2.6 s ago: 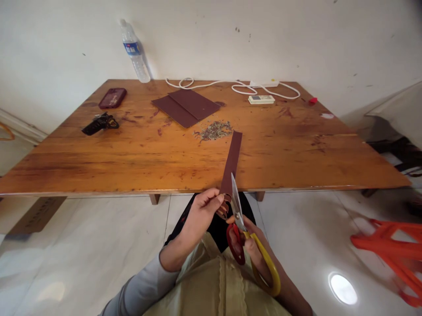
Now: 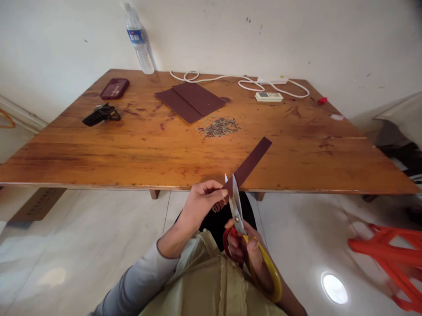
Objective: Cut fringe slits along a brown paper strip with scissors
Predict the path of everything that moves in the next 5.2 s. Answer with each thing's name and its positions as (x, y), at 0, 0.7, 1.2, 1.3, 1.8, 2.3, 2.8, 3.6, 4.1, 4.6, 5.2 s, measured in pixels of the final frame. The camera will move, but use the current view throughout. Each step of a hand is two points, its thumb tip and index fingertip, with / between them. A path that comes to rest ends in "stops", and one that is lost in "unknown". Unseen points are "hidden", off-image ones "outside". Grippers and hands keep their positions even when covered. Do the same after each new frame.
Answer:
brown paper strip: (242, 174) (244, 179) (251, 182) (251, 184) (251, 193) (242, 178) (233, 173) (241, 182) (240, 192) (241, 199) (247, 183)
scissors with red and yellow handles: (240, 228) (242, 230) (242, 232) (242, 233) (241, 236) (241, 237) (240, 236) (243, 239) (246, 242) (250, 245) (251, 242)
left hand: (231, 192)/(226, 198) (228, 191)/(225, 196) (226, 192)/(224, 196) (226, 192)/(224, 196) (221, 193)/(221, 198) (215, 186)/(215, 191) (215, 181)/(213, 184) (212, 184)/(212, 191) (210, 187)/(209, 196) (210, 191)/(211, 200) (221, 185)/(219, 189)
right hand: (251, 238)/(226, 231) (253, 241)/(228, 233) (254, 244)/(228, 238) (253, 245)/(228, 239) (254, 253)/(227, 244) (257, 255)/(226, 243) (248, 256)/(226, 240) (252, 254)/(230, 247) (253, 259)/(235, 254) (256, 263)/(238, 255) (261, 252)/(238, 250)

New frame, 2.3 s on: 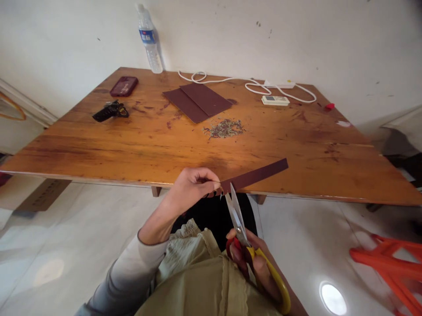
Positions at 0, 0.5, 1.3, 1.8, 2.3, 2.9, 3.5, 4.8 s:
brown paper strip: (247, 179) (239, 174) (245, 183) (244, 193) (245, 199) (252, 185) (251, 189) (250, 201)
scissors with red and yellow handles: (243, 238) (242, 237) (245, 239) (248, 243) (252, 246) (253, 243) (253, 244) (255, 247)
left hand: (219, 186)/(219, 190) (220, 180)/(217, 184) (217, 183)/(216, 190) (215, 187)/(213, 195) (215, 190)/(215, 199) (225, 185)/(223, 189) (222, 185)/(220, 190) (219, 194)/(217, 204)
right hand: (259, 256)/(227, 243) (250, 256)/(227, 240) (254, 255)/(232, 247) (254, 260)/(236, 254) (258, 264)/(239, 255) (263, 254)/(240, 251) (264, 260)/(238, 252) (261, 267)/(244, 254)

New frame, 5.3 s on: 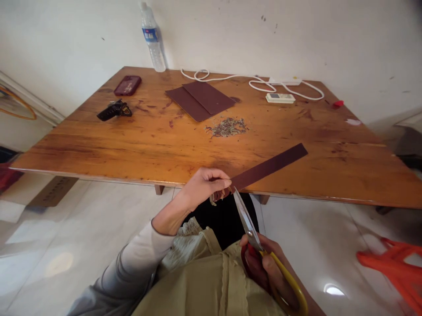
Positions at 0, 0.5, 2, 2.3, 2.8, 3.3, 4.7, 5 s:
brown paper strip: (257, 172) (254, 180) (249, 166) (251, 167) (251, 174) (251, 185) (261, 190) (264, 201)
scissors with red and yellow handles: (255, 241) (255, 241) (248, 231) (249, 232) (252, 237) (254, 243) (257, 244) (259, 246)
left hand: (233, 183)/(229, 190) (231, 185)/(229, 193) (243, 185)/(236, 191) (242, 185)/(235, 190) (240, 187)/(233, 190) (236, 192)/(230, 194) (236, 193)/(232, 196) (234, 196)/(229, 198)
right hand: (264, 257)/(240, 250) (265, 256)/(242, 249) (257, 240)/(232, 232) (260, 241)/(233, 235) (265, 245)/(235, 242) (265, 253)/(240, 250) (268, 254)/(240, 253) (269, 259)/(244, 255)

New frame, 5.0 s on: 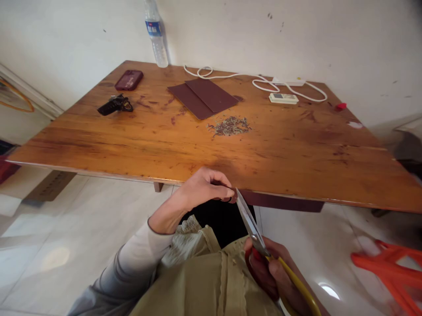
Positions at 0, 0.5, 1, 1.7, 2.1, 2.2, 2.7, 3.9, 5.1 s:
brown paper strip: (267, 201) (268, 207) (253, 205) (251, 205) (250, 208) (249, 210) (250, 199) (245, 159) (242, 155)
scissors with red and yellow handles: (260, 246) (262, 247) (264, 246) (265, 247) (267, 247) (267, 248) (269, 245) (248, 226) (244, 223)
left hand: (236, 195)/(232, 197) (231, 196)/(229, 201) (228, 196)/(226, 204) (227, 194)/(223, 202) (222, 196)/(222, 207) (221, 196)/(221, 208) (227, 194)/(225, 202) (239, 176)/(232, 178) (235, 176)/(230, 178)
right hand: (270, 259)/(245, 255) (271, 263)/(249, 258) (273, 267)/(250, 257) (272, 269)/(252, 258) (271, 270)/(254, 256) (268, 270)/(255, 257) (273, 275)/(259, 260) (254, 240)/(233, 228) (245, 236)/(230, 222)

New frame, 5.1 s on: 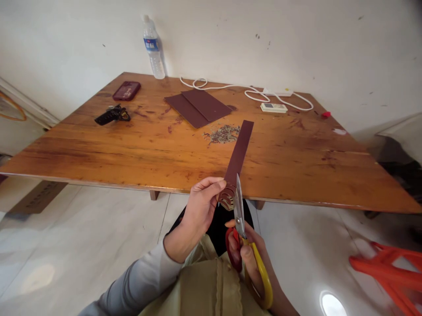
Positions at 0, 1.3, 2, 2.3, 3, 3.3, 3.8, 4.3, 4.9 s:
brown paper strip: (236, 162) (248, 185) (247, 191) (242, 194) (243, 195) (246, 199) (250, 207) (267, 187) (267, 199)
scissors with red and yellow handles: (241, 229) (249, 258) (251, 260) (250, 259) (251, 257) (253, 260) (256, 262) (256, 241) (246, 247)
left hand: (230, 183)/(225, 185) (240, 205)/(232, 202) (234, 204)/(229, 203) (232, 203)/(226, 203) (231, 201)/(229, 199) (231, 204)/(230, 201) (231, 204)/(234, 206) (253, 205)/(251, 207) (237, 182)/(229, 189)
right hand: (242, 242)/(227, 228) (260, 269)/(232, 258) (262, 268)/(235, 264) (260, 264)/(236, 266) (262, 262)/(245, 272) (265, 267)/(247, 275) (265, 270)/(247, 276) (271, 250)/(239, 245) (252, 256)/(231, 253)

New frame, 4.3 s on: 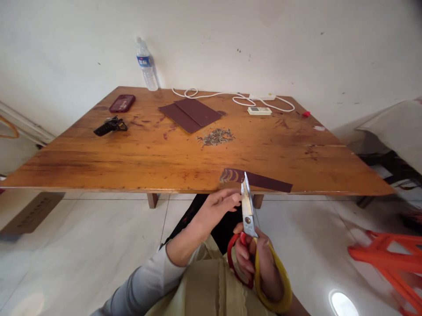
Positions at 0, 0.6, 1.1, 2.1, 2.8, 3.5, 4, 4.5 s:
brown paper strip: (255, 180) (255, 189) (251, 186) (237, 141) (230, 149) (221, 155) (218, 132) (223, 133)
scissors with red and yellow handles: (249, 228) (241, 235) (247, 233) (239, 189) (241, 186) (241, 181) (242, 173) (240, 163)
left hand: (242, 195)/(242, 198) (228, 177)/(222, 185) (234, 173)/(224, 179) (224, 128)/(217, 139) (221, 134)/(218, 144) (219, 139)/(214, 147) (218, 125)/(213, 134) (222, 126)/(215, 132)
right hand: (261, 234)/(235, 235) (246, 240)/(229, 243) (255, 237)/(233, 244) (236, 195)/(229, 190) (244, 189)/(233, 194) (246, 181)/(239, 192) (242, 174)/(233, 181) (227, 167)/(229, 167)

